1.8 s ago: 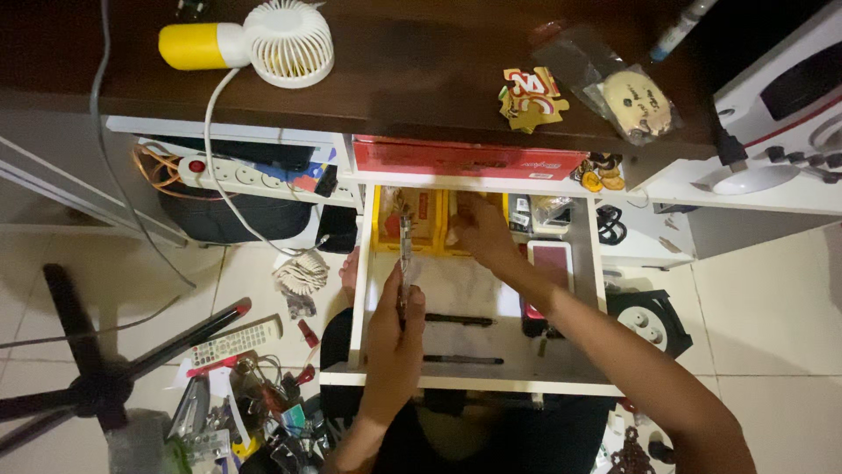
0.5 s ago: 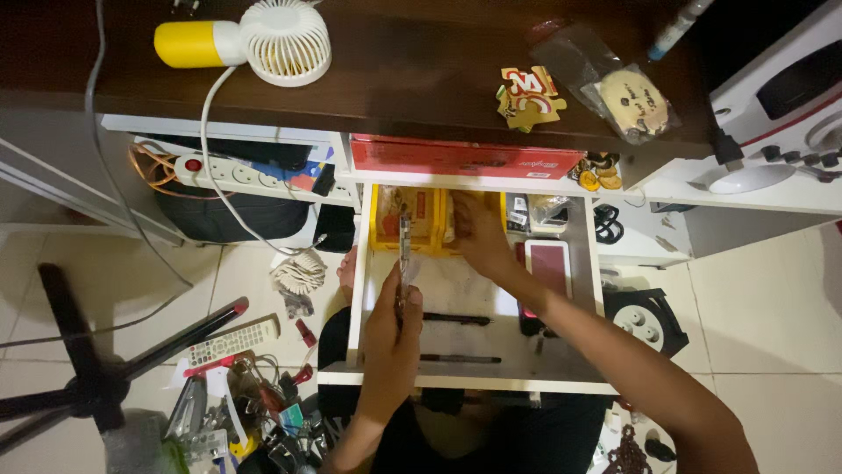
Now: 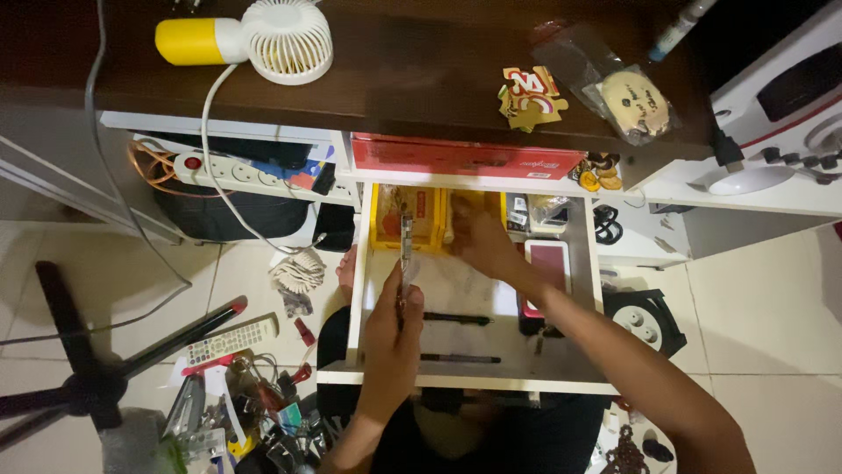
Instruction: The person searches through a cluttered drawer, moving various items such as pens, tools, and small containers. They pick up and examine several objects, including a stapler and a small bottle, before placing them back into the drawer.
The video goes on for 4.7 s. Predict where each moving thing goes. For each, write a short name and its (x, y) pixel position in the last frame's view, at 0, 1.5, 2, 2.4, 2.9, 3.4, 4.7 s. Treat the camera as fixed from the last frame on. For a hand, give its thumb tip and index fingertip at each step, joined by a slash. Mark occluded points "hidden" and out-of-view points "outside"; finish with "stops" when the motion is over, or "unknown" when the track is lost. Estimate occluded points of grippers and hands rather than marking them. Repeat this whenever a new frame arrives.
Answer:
clear pen: (405, 253) (403, 253) (397, 264) (398, 263) (395, 258) (606, 339) (572, 437)
black pen: (455, 319) (455, 319) (438, 346) (445, 354) (463, 311) (661, 356) (599, 451)
slim dark pen: (460, 358) (460, 358) (463, 344) (466, 333) (468, 318) (671, 380) (622, 473)
left hand: (417, 291)/(401, 261) (413, 291)/(400, 260) (401, 296)/(407, 272) (402, 293)/(410, 270) (408, 295)/(406, 268) (600, 384)/(596, 346) (570, 466)/(571, 458)
right hand: (452, 250)/(447, 213) (485, 249)/(486, 236) (453, 356)/(455, 347) (457, 364)/(457, 356) (486, 323)/(478, 319) (617, 373)/(626, 345) outside/(595, 465)

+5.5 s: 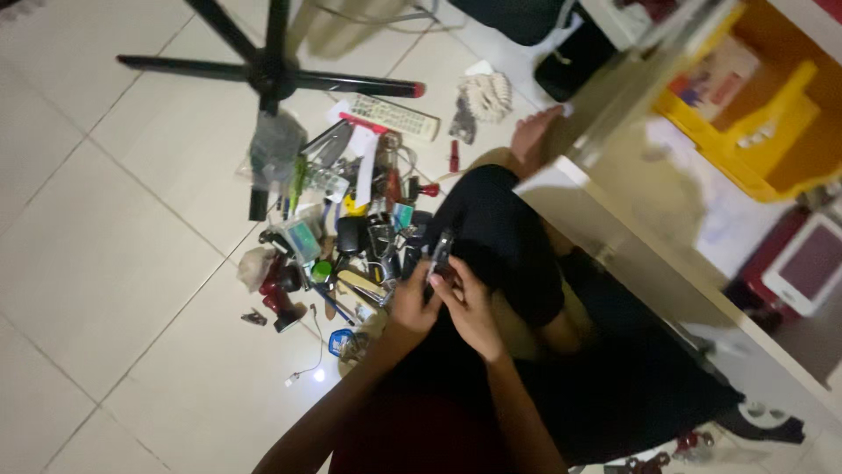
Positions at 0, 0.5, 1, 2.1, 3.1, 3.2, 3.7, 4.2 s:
clear pen: (437, 261) (421, 236) hidden hidden hidden hidden hidden hidden
black pen: (443, 257) (420, 229) (406, 310) (417, 303) stops
slim dark pen: (441, 259) (413, 232) hidden hidden hidden hidden hidden hidden
orange-red pen-like tool: (393, 187) (393, 187) (340, 185) (359, 179) (353, 182) (351, 184) (348, 183) (344, 182)
blue pen: hidden hidden hidden (246, 220) (248, 208) (259, 219) (356, 187) (368, 170)
grey plastic bag of parts: (274, 147) (274, 147) (274, 147) (221, 181) (234, 166) (242, 167) stops
left hand: (442, 284)/(435, 260) (347, 209)/(345, 205) (357, 186)/(356, 192) (252, 226)/(250, 231) (261, 244)/(254, 246) (266, 258)/(262, 257) (366, 233)/(361, 228) (300, 276)/(290, 263)
right hand: (431, 276)/(431, 258) (410, 251)/(411, 254) (418, 327)/(420, 315) (362, 199)/(373, 196) (361, 205)/(363, 191) (359, 208)/(361, 195) (354, 222)/(358, 221) (369, 191)/(368, 196)

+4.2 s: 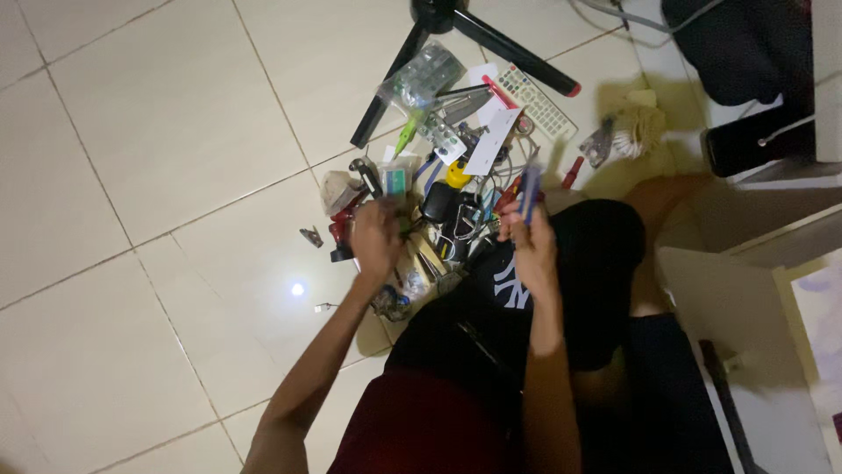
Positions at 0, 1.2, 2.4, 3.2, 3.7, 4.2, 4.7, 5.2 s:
red-handled rectangular stamp: (341, 241) (344, 224) outside outside outside outside outside outside
orange-red pen-like tool: (509, 195) (496, 208) hidden hidden hidden hidden hidden hidden
blue pen: (529, 195) (469, 220) hidden hidden hidden hidden hidden hidden
small clear plastic bag: (338, 191) (294, 204) hidden hidden hidden hidden hidden hidden
left hand: (388, 223)/(392, 207) (347, 205)/(338, 199) outside outside outside outside outside outside
right hand: (514, 213)/(506, 214) (470, 241)/(469, 234) outside outside outside outside outside outside

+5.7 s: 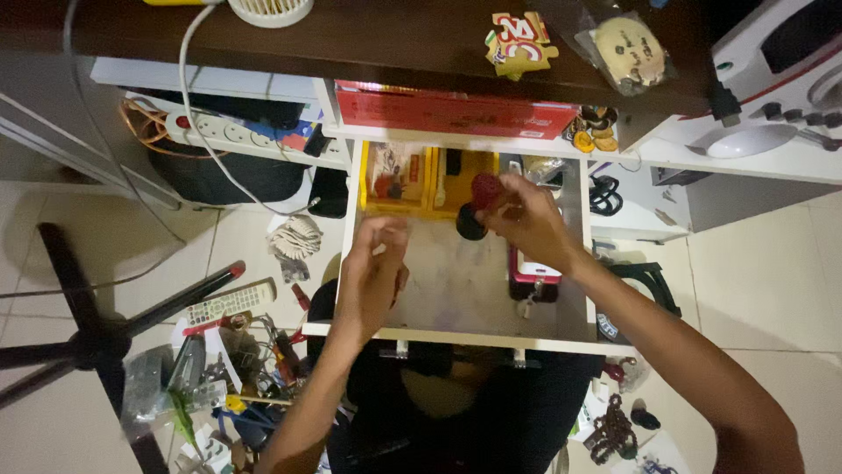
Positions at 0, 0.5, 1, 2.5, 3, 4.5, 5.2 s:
red-handled round stamp: (479, 205) (459, 191) (456, 187) (461, 178) stops
red round stamp with white-topped handle: (392, 274) (368, 278) stops
left hand: (404, 240)/(402, 224) (387, 266)/(368, 239) stops
right hand: (479, 219)/(481, 195) (473, 208)/(459, 193) (464, 194)/(458, 170) (448, 235)/(446, 186) (453, 236)/(437, 197) (443, 208)/(448, 188) (444, 210)/(443, 186)

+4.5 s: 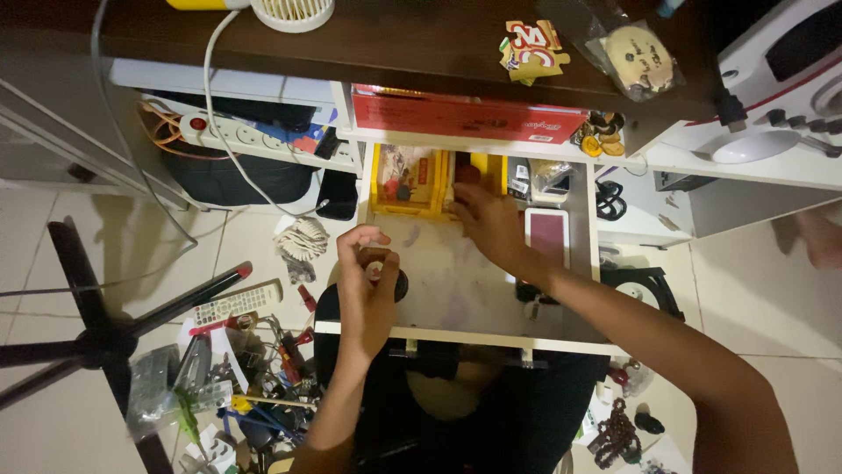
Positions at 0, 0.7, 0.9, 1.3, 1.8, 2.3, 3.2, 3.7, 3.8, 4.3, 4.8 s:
red round stamp with white-topped handle: (383, 275) (383, 274) (384, 274) (380, 272) (420, 281) (521, 214) (475, 181) (484, 179) stops
left hand: (395, 258)/(377, 234) (397, 259)/(379, 231) (396, 260)/(379, 231) (390, 255)/(373, 232) (418, 273)/(404, 224) (460, 275)/(453, 237) (460, 209)/(467, 186) (460, 206)/(470, 167) (459, 208)/(478, 168) (467, 201)/(482, 175) (460, 190)/(465, 171)
right hand: (452, 206)/(457, 187) (452, 209)/(452, 185) (452, 213)/(455, 185) (455, 213)/(458, 187) (423, 305)/(412, 255) (525, 227)/(533, 190) (495, 192)/(486, 160) (517, 197)/(503, 153) (517, 204)/(504, 162) (511, 184)/(511, 144) (512, 192)/(483, 153)

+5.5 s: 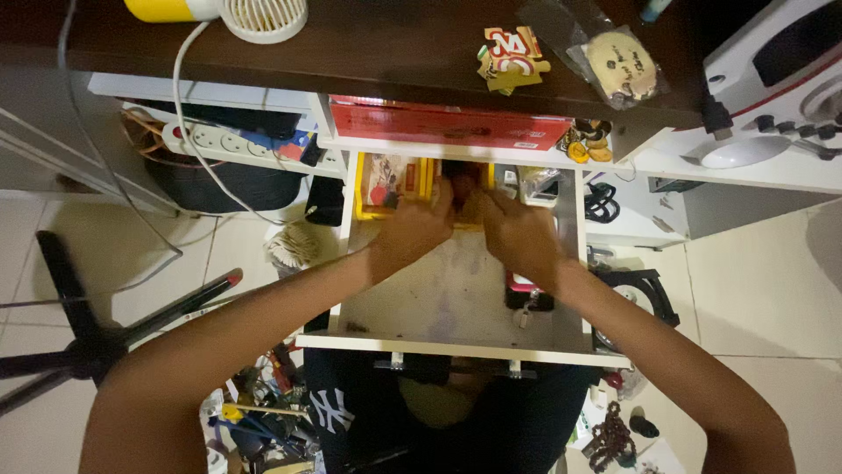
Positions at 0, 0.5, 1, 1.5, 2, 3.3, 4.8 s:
black pen: hidden hidden hidden hidden hidden outside (447, 359)
left hand: (436, 215)/(440, 196) (447, 229)/(440, 200) (429, 232)/(443, 195) (432, 216)/(442, 191) (421, 217)/(431, 201) (413, 281)/(429, 237) (458, 399)/(458, 364)
right hand: (491, 220)/(476, 193) (455, 247)/(439, 238) (450, 229)/(438, 223) (466, 233)/(449, 220) (461, 240)/(438, 219) (447, 348)/(444, 267) (461, 380)/(469, 313)

